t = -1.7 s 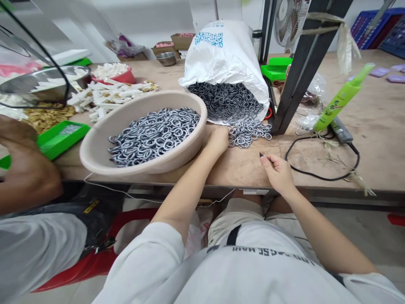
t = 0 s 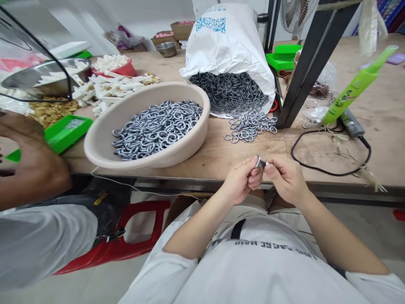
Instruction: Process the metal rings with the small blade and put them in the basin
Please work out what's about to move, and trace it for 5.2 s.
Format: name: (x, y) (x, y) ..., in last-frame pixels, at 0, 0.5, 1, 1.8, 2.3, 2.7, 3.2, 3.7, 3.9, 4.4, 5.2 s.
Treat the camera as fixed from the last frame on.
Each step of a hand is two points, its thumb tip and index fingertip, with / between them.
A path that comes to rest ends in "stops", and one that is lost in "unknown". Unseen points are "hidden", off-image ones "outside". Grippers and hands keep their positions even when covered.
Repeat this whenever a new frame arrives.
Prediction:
small blade with white handle: (265, 164) (265, 169) (260, 142) (260, 156) (261, 158) (262, 152) (253, 168) (243, 156) (246, 136) (248, 149) (248, 166)
metal ring: (258, 161) (260, 162) (254, 171) hidden hidden hidden hidden hidden hidden hidden hidden
metal ring: hidden hidden hidden (253, 157) (253, 168) (249, 166) (250, 163) (239, 167) (234, 168) hidden hidden
metal ring: hidden hidden hidden hidden hidden hidden hidden hidden hidden (239, 148) (241, 159)
left hand: (259, 156)/(252, 174) (260, 157)/(253, 175) (256, 167)/(262, 169) (253, 157)/(249, 162) (253, 159)/(254, 170) (245, 154)/(250, 177) (247, 152)/(247, 173) (234, 156)/(237, 176) (232, 158)/(239, 172) (238, 150)/(240, 160) (241, 151)/(241, 167)
right hand: (266, 165)/(265, 172) (259, 174)/(271, 182) (254, 144)/(258, 146) (253, 158)/(253, 160) (253, 163)/(253, 162) (256, 159)/(255, 163) (250, 171)/(255, 181) (234, 157)/(238, 160) (239, 141)/(244, 142) (237, 149)/(243, 157) (244, 170)/(253, 177)

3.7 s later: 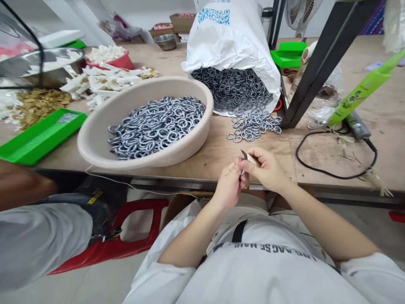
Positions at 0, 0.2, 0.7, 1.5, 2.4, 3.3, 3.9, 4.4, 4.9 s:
small blade with white handle: (249, 157) (250, 135) (255, 150) (255, 168) (253, 142) (266, 160) (256, 170) (241, 138) (255, 153)
metal ring: hidden hidden (245, 148) (248, 161) (227, 163) hidden hidden hidden hidden
metal ring: hidden hidden hidden (247, 149) (248, 148) (256, 160) (254, 162) (234, 168) hidden
left hand: (240, 157)/(243, 178) (238, 159)/(244, 173) (245, 151)/(246, 160) (249, 152)/(247, 169) (228, 155)/(231, 154) (254, 157)/(255, 171) (253, 155)/(252, 169) (234, 162)/(240, 167) (239, 153)/(243, 162)
right hand: (240, 158)/(244, 160) (243, 140)/(249, 141) (244, 150)/(249, 157) (251, 172)/(260, 179) (248, 146)/(249, 142) (254, 163)/(254, 160) (254, 172)/(263, 183) (238, 141)/(242, 138) (243, 153)/(245, 159)

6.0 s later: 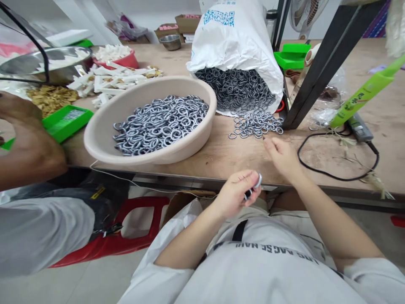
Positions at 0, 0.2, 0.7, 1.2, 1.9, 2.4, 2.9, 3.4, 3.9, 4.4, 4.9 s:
small blade with white handle: (265, 139) (244, 136) (251, 150) (254, 163) (256, 138) (248, 135) (262, 148) (271, 158) (261, 168) (267, 150) (254, 133)
metal ring: (258, 180) (235, 168) hidden hidden hidden hidden hidden hidden hidden hidden hidden
metal ring: hidden hidden (240, 156) (244, 162) (247, 173) (228, 167) hidden hidden hidden hidden hidden
metal ring: hidden hidden hidden hidden hidden hidden (251, 155) (258, 168) (258, 162) (264, 175) (246, 166)
left hand: (253, 167)/(252, 182) (237, 162)/(241, 170) (237, 151)/(239, 159) (246, 154)/(246, 169) (249, 168)/(250, 181) (230, 152)/(232, 160) (247, 151)/(253, 160) (257, 157)/(257, 171) (257, 158)/(257, 171) (262, 164)/(258, 179) (245, 161)/(248, 172)
right hand: (262, 144)/(267, 158) (239, 138)/(244, 138) (241, 151)/(244, 159) (252, 166)/(254, 173) (252, 138)/(258, 145) (247, 137)/(248, 135) (255, 147)/(255, 155) (262, 159)/(260, 156) (260, 172)/(259, 180) (266, 157)/(266, 168) (246, 137)/(251, 142)

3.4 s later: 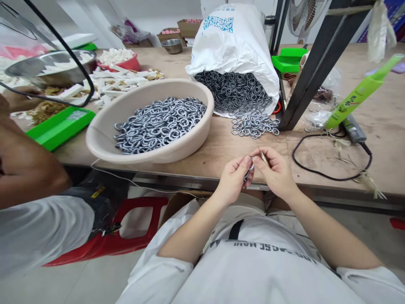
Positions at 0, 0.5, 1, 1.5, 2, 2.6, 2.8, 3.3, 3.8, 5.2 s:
small blade with white handle: (263, 157) (254, 167) (260, 150) (249, 133) (254, 134) (264, 153) (262, 156) (259, 162) (262, 143) (258, 164)
metal ring: (251, 167) (251, 161) (257, 173) (241, 165) hidden hidden hidden hidden hidden hidden
metal ring: hidden hidden hidden hidden (246, 137) (253, 158) (250, 157) (249, 160) (258, 177) hidden
left hand: (250, 156)/(251, 170) (250, 157)/(250, 169) (254, 163)/(252, 178) (239, 160)/(242, 171) (229, 148)/(234, 155) (255, 157)/(255, 165) (253, 156)/(254, 165) (249, 156)/(248, 173) (255, 169)/(250, 186) (252, 158)/(252, 166)
right hand: (254, 158)/(254, 155) (253, 170)/(252, 178) (259, 157)/(260, 167) (241, 138)/(246, 142) (244, 135)/(246, 143) (253, 158)/(255, 154) (255, 164)/(254, 157) (257, 163)/(257, 169) (261, 144)/(266, 156) (256, 165)/(254, 170)

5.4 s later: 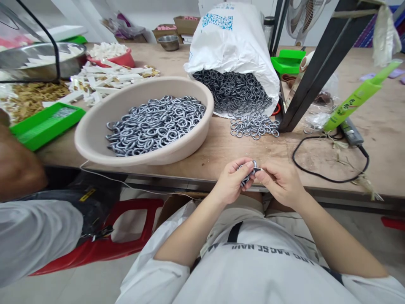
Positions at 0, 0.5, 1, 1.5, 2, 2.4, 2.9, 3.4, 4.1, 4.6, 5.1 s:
small blade with white handle: (258, 170) (256, 136) (263, 147) (268, 147) (249, 155) (259, 150) (268, 159) (267, 155) (266, 152) (268, 155) (258, 156)
metal ring: (254, 166) (243, 167) (235, 154) hidden hidden hidden hidden hidden hidden hidden hidden
metal ring: hidden hidden hidden (255, 156) (244, 161) (249, 157) (257, 162) (258, 164) (257, 163) hidden hidden
left hand: (255, 163)/(254, 170) (241, 158)/(243, 168) (237, 153)/(236, 154) (242, 146)/(243, 155) (223, 141)/(226, 152) (236, 151)/(234, 158) (253, 158)/(253, 167) (255, 159)/(254, 170) (248, 155)/(247, 168) unknown
right hand: (257, 176)/(256, 183) (253, 139)/(258, 137) (260, 150)/(264, 145) (262, 149)/(265, 147) (242, 161)/(245, 158) (246, 156)/(249, 157) (256, 161)/(253, 157) (264, 159)/(260, 166) (265, 154)/(267, 163) (264, 157)/(265, 157) (269, 155)/(270, 147)

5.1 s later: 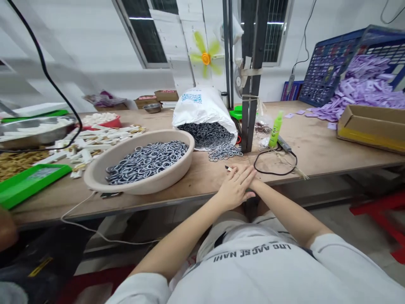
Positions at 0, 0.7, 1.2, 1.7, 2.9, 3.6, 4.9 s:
small blade with white handle: (228, 168) (248, 164) (252, 162) (259, 161) (283, 164) (285, 169) (270, 152)
left hand: (251, 189)/(253, 171) (226, 178)/(221, 169) (226, 178)/(221, 169) (219, 171)/(206, 167) (256, 173)/(246, 160) (254, 173)/(250, 160) (257, 148)/(259, 151)
right hand: (235, 165)/(235, 161) (245, 163)/(243, 165) (250, 160)/(246, 162) (258, 158)/(251, 159) (287, 162)/(279, 160) (288, 167)/(281, 165) (269, 152)/(265, 155)

